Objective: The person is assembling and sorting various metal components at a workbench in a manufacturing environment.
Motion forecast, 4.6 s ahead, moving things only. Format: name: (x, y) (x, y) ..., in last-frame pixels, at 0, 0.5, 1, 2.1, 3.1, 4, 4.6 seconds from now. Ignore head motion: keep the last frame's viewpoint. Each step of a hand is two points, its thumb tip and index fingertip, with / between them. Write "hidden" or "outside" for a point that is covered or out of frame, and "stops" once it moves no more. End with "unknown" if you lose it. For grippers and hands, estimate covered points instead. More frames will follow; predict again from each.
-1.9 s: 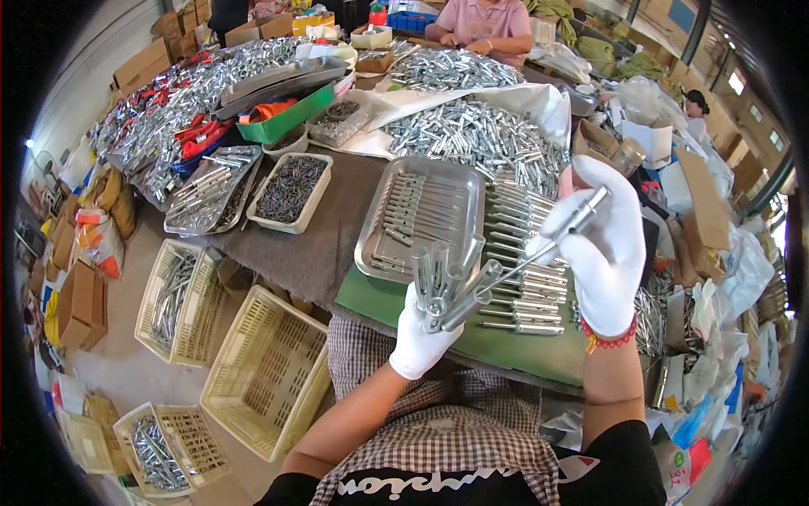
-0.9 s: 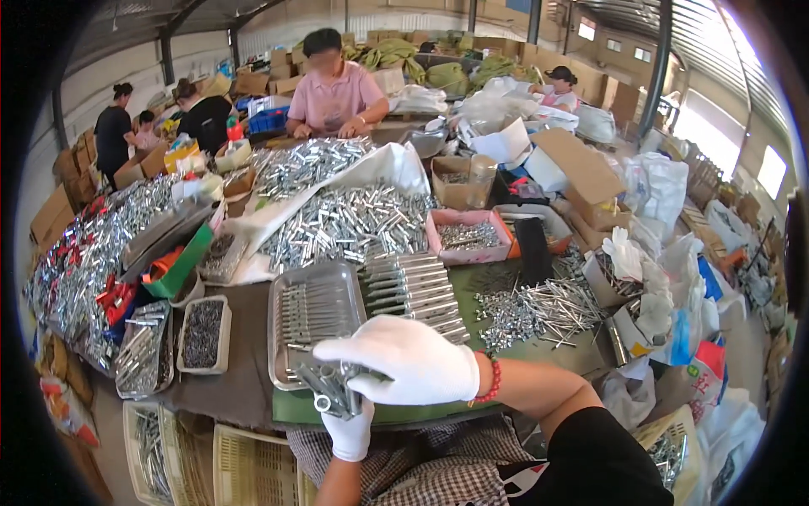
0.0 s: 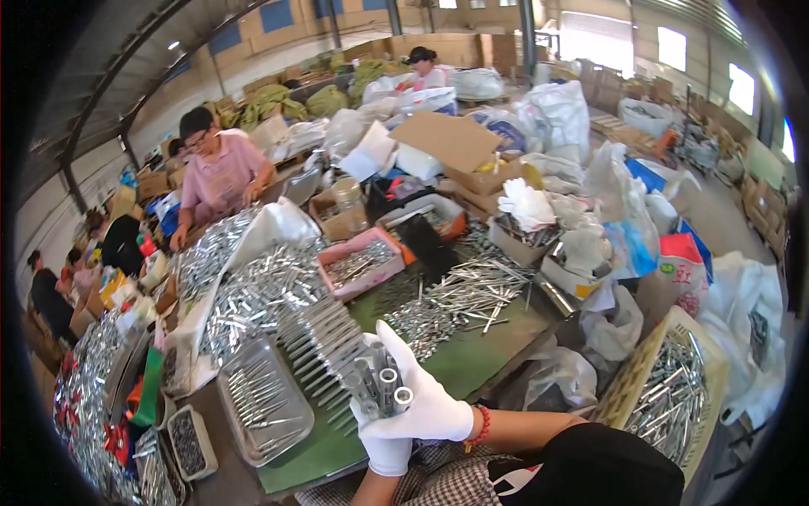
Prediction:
bundle of silver metal tubes with rods: (377, 383) (413, 376) (429, 391) (337, 306) (323, 297) (319, 296) (317, 312)
left hand: (373, 400)/(373, 378) (432, 397)/(413, 374) (419, 385)/(418, 367) (336, 313)/(324, 305) (321, 308)/(312, 288) (315, 303)/(311, 292) (325, 332)/(325, 319)
right hand: (369, 435)/(379, 329) (402, 385)/(405, 330) (405, 418)/(420, 329) (351, 289)/(340, 297) (355, 298)/(349, 299) (352, 300)/(346, 301) (348, 305)/(344, 301)

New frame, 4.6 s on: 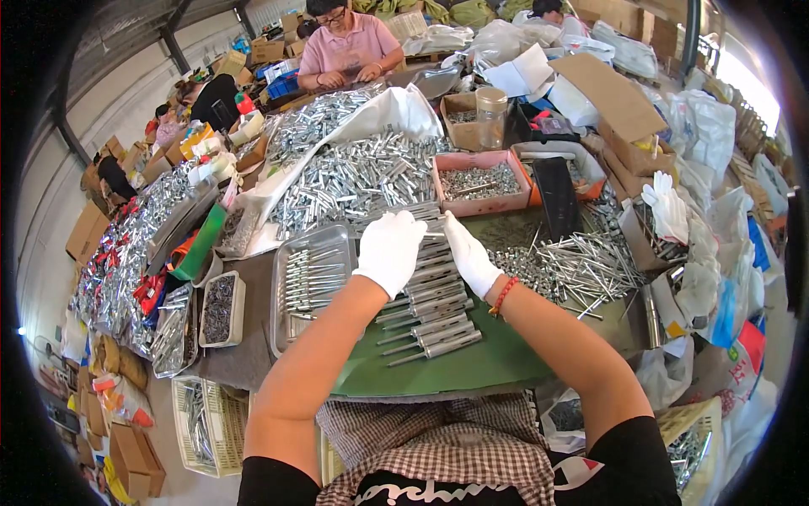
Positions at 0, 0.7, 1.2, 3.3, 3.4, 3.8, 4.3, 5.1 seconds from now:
torn cardboard sheet with white writing: (611, 96) (611, 96) (611, 96) (611, 96) (611, 96) (611, 96) (607, 90) (501, 326)
left hand: (413, 242)/(419, 228) (441, 281)/(437, 253) (440, 359)/(454, 329) (426, 355)/(430, 334) (427, 356)/(431, 335) (425, 360)/(428, 341) (422, 360)/(420, 337) (398, 335)/(392, 295)
right hand: (449, 222)/(444, 215) (459, 213)/(438, 218) (446, 216)/(433, 215) (663, 466)/(670, 473) (668, 465)/(672, 471) (697, 249)/(704, 236) (613, 125)/(625, 114) (630, 303)/(607, 277)

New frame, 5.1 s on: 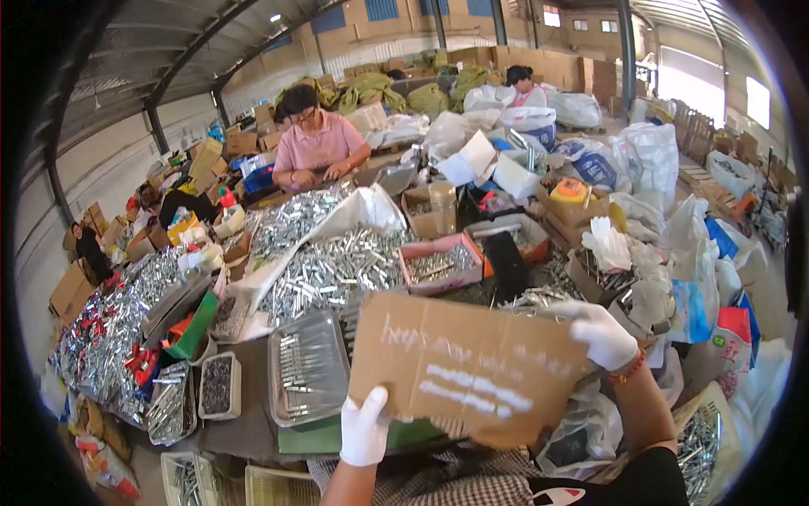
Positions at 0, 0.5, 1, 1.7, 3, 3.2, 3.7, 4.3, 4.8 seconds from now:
torn cardboard sheet with white writing: (465, 367) (457, 346) (461, 346) (453, 338) (642, 315) (664, 309) (477, 393) (476, 352) (531, 311)
left hand: (384, 388)/(376, 360) (382, 385)/(377, 366) (384, 387)/(383, 370) (380, 394)/(380, 378) (403, 415)/(412, 402) (407, 417)/(414, 401) (383, 434)/(384, 424) (365, 408)/(371, 400) (391, 414)/(393, 403)
right hand: (572, 328)/(550, 315) (549, 347)/(536, 327) (548, 346)/(540, 325) (536, 331)/(526, 313) (649, 325)/(641, 304) (634, 321)/(617, 304) (592, 327)/(556, 313) (571, 366)/(559, 352) (625, 323)/(615, 309)

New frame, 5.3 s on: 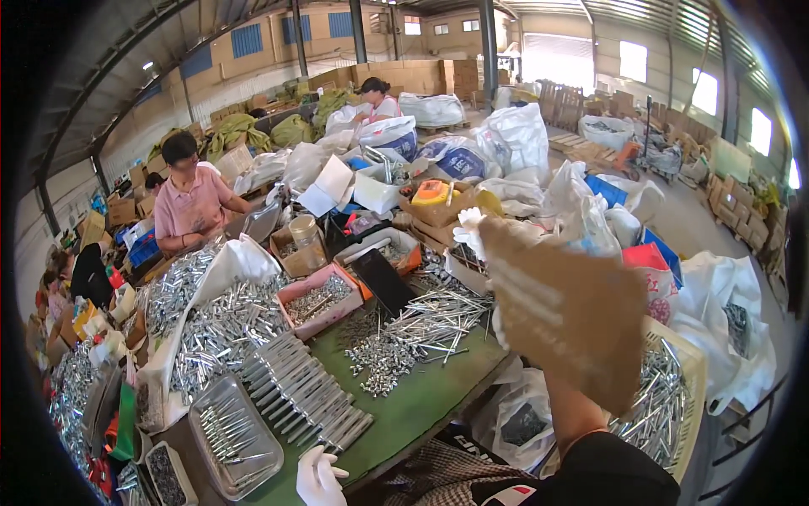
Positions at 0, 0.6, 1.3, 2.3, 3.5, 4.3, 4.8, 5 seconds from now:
torn cardboard sheet with white writing: (566, 310) (642, 268) (588, 307) (445, 181) (454, 196) stops
bundle of silver metal tubes: hidden hidden hidden hidden hidden (652, 408) (664, 416) (664, 377)
left hand: (323, 461)/(321, 448) (331, 460)/(329, 449) (331, 463)/(330, 453) (331, 463)/(330, 452) (342, 469)/(342, 456) (441, 462)/(444, 443) (439, 467)/(443, 452) (451, 469)/(455, 453)
right hand: (505, 300)/(495, 288) (559, 301)/(542, 285) (539, 299)/(523, 291) (486, 212)/(483, 205) (655, 410)/(659, 403) (653, 417)/(657, 416) (651, 426)/(660, 430) (655, 381)/(656, 382)

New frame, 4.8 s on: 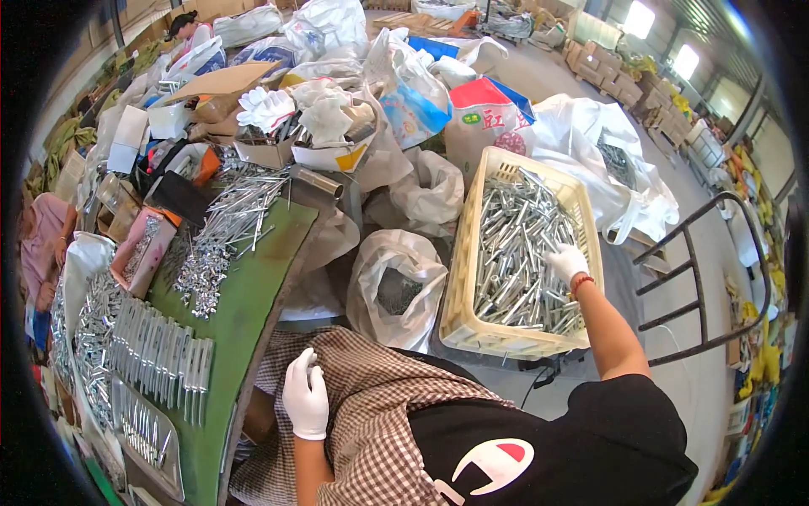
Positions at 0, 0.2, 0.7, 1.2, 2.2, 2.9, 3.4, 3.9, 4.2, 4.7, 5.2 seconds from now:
bundle of silver metal tubes: (552, 248) (530, 202) (310, 353) (320, 370) (329, 370) (331, 371) (326, 365) (326, 370) (327, 370) (329, 366) (321, 398)
silver metal tube: hidden hidden hidden hidden (552, 189) (308, 303) hidden hidden hidden hidden hidden
small handful of silver metal tubes: hidden hidden hidden hidden hidden hidden hidden (510, 244) (531, 251) (382, 302) hidden
left hand: (316, 369)/(308, 352) (323, 367)/(316, 348) (305, 347)/(309, 329) (299, 358)/(307, 346) (315, 354)/(322, 342) (313, 359)/(320, 343) (340, 359)/(311, 331) (330, 361)/(325, 333) (337, 362)/(334, 340) (329, 351)/(332, 337) (303, 388)/(311, 361)
right hand: (541, 260)/(554, 263) (520, 208)/(523, 210) (336, 373)/(329, 349) (540, 229)/(535, 227) (549, 190)/(555, 192) (327, 317)/(324, 300) (530, 254)/(537, 253) (520, 249)/(510, 243) (542, 251)/(543, 241) (412, 268)/(408, 265) (292, 385)/(273, 397)

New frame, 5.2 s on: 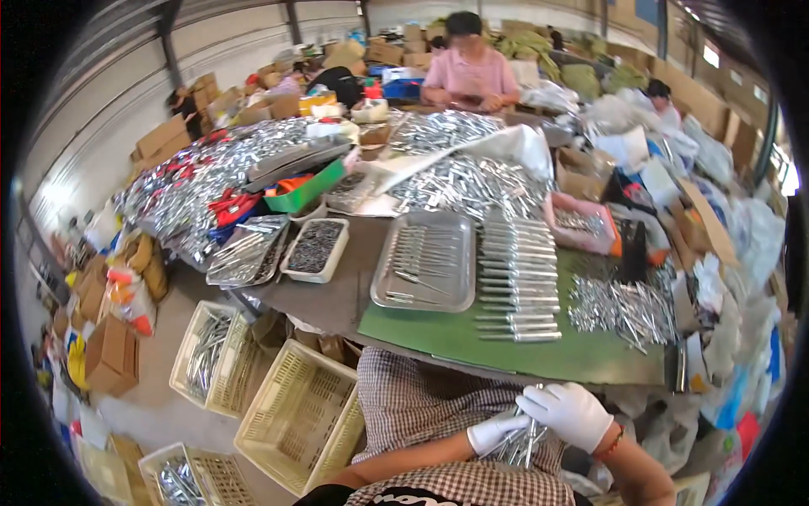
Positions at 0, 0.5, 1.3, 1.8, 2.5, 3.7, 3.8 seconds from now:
bundle of silver metal tubes: (525, 436) (528, 428) (526, 425) (522, 424) (519, 422) (547, 439) (554, 435)
left hand: (526, 418)/(543, 416) (535, 410)/(550, 407) (535, 404)/(552, 402) (530, 404)/(543, 411) (527, 403)/(537, 399) (573, 433)/(583, 424) (579, 434)/(589, 419)
right hand: (542, 415)/(530, 402) (553, 417)/(549, 412) (546, 433)/(540, 418) (539, 441)/(553, 416) (533, 458)/(533, 445) (568, 410)/(571, 383) (578, 409)/(580, 380)

